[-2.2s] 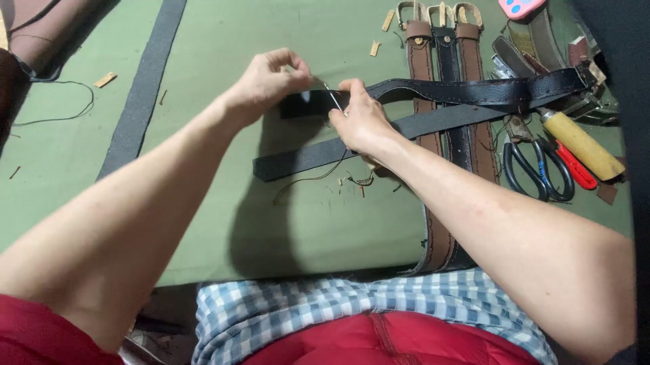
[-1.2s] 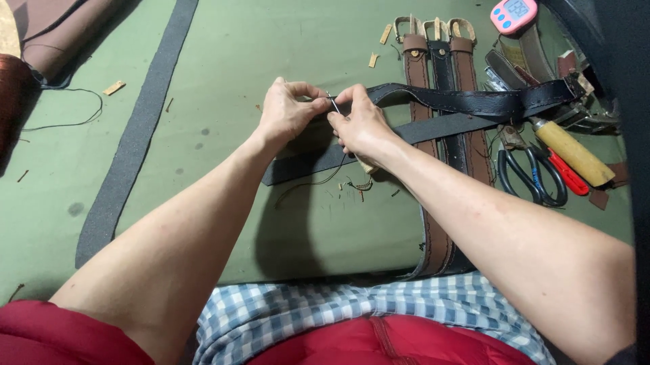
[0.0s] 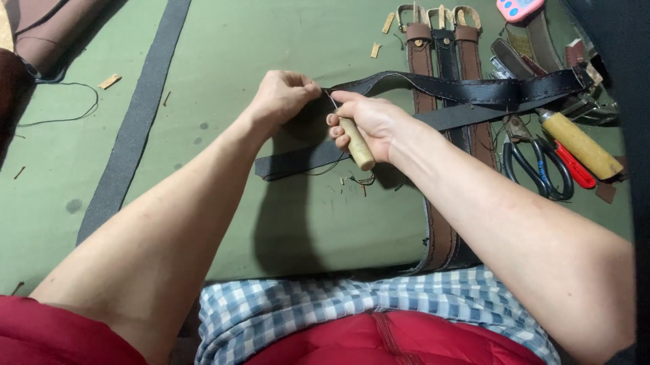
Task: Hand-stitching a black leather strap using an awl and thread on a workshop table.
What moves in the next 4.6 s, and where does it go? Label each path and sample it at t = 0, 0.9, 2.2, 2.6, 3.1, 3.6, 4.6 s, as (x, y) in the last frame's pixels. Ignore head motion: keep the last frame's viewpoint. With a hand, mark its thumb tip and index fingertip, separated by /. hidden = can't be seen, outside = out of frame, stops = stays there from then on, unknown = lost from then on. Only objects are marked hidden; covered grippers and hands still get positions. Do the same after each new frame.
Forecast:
wooden-handled awl: (352, 137) (361, 127) (364, 120) (358, 126) (365, 135) (361, 130) (362, 141)
dark stitching thread: (325, 170) (334, 165) stops
right hand: (338, 114)/(337, 94) (330, 91)/(338, 89) (344, 96)/(342, 92) (334, 89)/(330, 99) (343, 96)/(339, 96) (323, 84)/(334, 94) (340, 93)/(340, 96)

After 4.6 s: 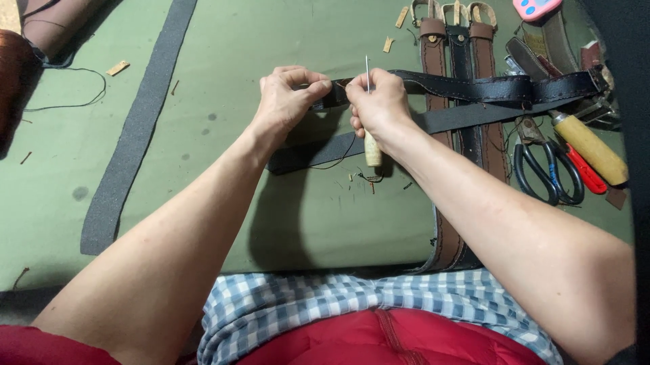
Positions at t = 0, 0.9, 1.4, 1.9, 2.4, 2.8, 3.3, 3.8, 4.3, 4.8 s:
wooden-handled awl: (372, 137) (375, 132) (371, 135) (368, 130) (365, 132) (361, 131) stops
left hand: (329, 82)/(328, 86) (330, 95)/(330, 81) (332, 89)/(330, 87) (329, 91)/(331, 92) (329, 92)/(330, 93) (326, 93)/(327, 94) (328, 94)/(326, 95) (332, 107)/(327, 92) (330, 100)/(331, 80) (335, 100)/(328, 100)
right hand: (351, 88)/(351, 90) (348, 85)/(349, 90) (348, 82)/(346, 91) (344, 94)/(351, 93) (345, 93)/(342, 98) (337, 96)/(349, 97) (333, 95)/(343, 97) (328, 89)/(341, 96) stops

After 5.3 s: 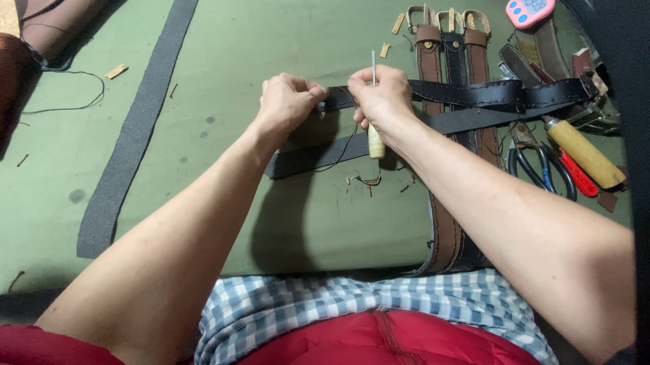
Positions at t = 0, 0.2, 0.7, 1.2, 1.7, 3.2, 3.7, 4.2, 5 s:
wooden-handled awl: (376, 130) (371, 129) (370, 127) (361, 131) (361, 128) (359, 126) (360, 126) (366, 127) (365, 130)
dark stitching thread: (340, 158) (341, 159) (339, 159) (339, 159) (337, 160) (334, 162) (333, 163) stops
left hand: (324, 93)/(323, 98) (324, 90)/(325, 99) (322, 89)/(324, 97) (326, 90)/(328, 90) (302, 100)/(332, 89) (322, 103)/(332, 87) (320, 91)/(329, 85) (334, 90)/(327, 91) (328, 93)/(321, 98)
right hand: (353, 83)/(352, 83) (342, 90)/(344, 92) (348, 95)/(343, 95) (333, 95)/(334, 97) (332, 93)/(334, 92) (331, 90)/(332, 93) (331, 92)/(336, 94) (334, 94)/(338, 91) (337, 100)/(339, 97)

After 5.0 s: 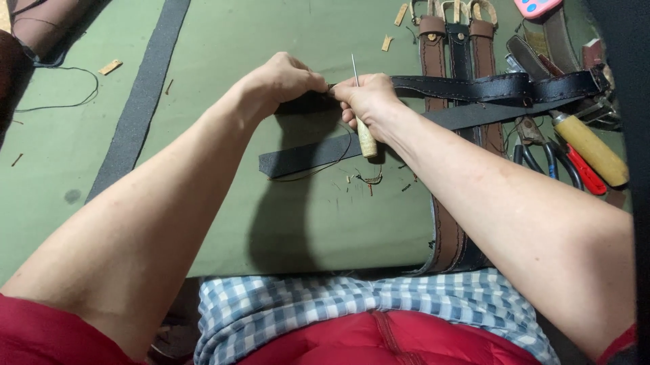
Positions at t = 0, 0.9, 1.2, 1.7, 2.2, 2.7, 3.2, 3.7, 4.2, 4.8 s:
dark stitching thread: (327, 166) (324, 166) (328, 153) (259, 120) (248, 145) (255, 131) (247, 147) (247, 147) (248, 145) (253, 136)
left hand: (326, 89)/(319, 94) (328, 80)/(320, 90) (321, 81)/(318, 88) (235, 99)/(241, 113) (266, 123)/(254, 113) (225, 103)/(216, 107) (265, 88)/(268, 91) (295, 110)/(291, 100) (302, 56)/(319, 87) (284, 90)/(283, 94)
right hand: (336, 95)/(338, 92) (336, 93)/(338, 92) (349, 87)/(349, 89) (353, 95)/(352, 79) (353, 91)/(349, 82) (354, 94)/(348, 82) (352, 92)/(346, 82) (348, 91)/(348, 83) (351, 82)/(351, 79) (355, 84)/(352, 79)

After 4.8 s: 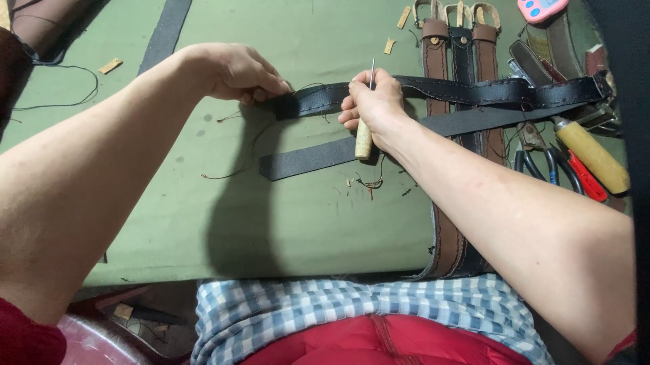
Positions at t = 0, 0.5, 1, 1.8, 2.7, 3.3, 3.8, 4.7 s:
wooden-handled awl: (365, 132) (363, 132) (500, 126) hidden (568, 140) (570, 127) (607, 111) (413, 116)
black leather strap: (444, 89) (442, 90) (437, 93) (428, 101) (437, 128) (443, 125) (465, 90) (466, 96)
dark stitching thread: (254, 140) (246, 140) (246, 153) (237, 159) (256, 184) (268, 200) (306, 121) (337, 86)
left hand: (286, 93)/(284, 97) (297, 71)/(296, 92) (293, 91)/(291, 98) (279, 90)/(283, 86) (295, 142)/(302, 139) (306, 181)/(290, 152) (328, 107)/(309, 96) (294, 84)/(303, 83)
right hand: (357, 88)/(354, 82) (354, 95)/(353, 80) (469, 75)/(462, 59) (552, 100)/(543, 114) (554, 103)/(560, 107) (559, 87)/(569, 94) (647, 70)/outside (382, 95)/(375, 88)

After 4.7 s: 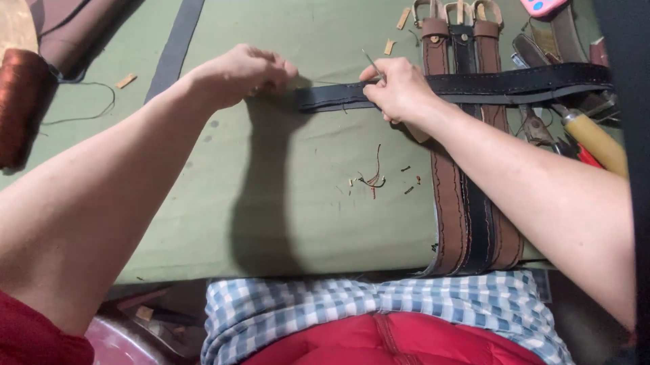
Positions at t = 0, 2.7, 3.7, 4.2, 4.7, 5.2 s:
wooden-handled awl: (401, 109) (392, 114) (371, 128) stops
dark stitching thread: (323, 82) (340, 20) (335, 45) stops
left hand: (282, 83)/(291, 81) (298, 20)/(297, 28) (335, 82)/(335, 88) (333, 81)/(334, 88) stops
right hand: (370, 89)/(363, 84) (362, 87)/(364, 84) (353, 90)/(355, 67) (346, 96)/(350, 77) (345, 98)/(349, 80) (345, 99)/(346, 81)

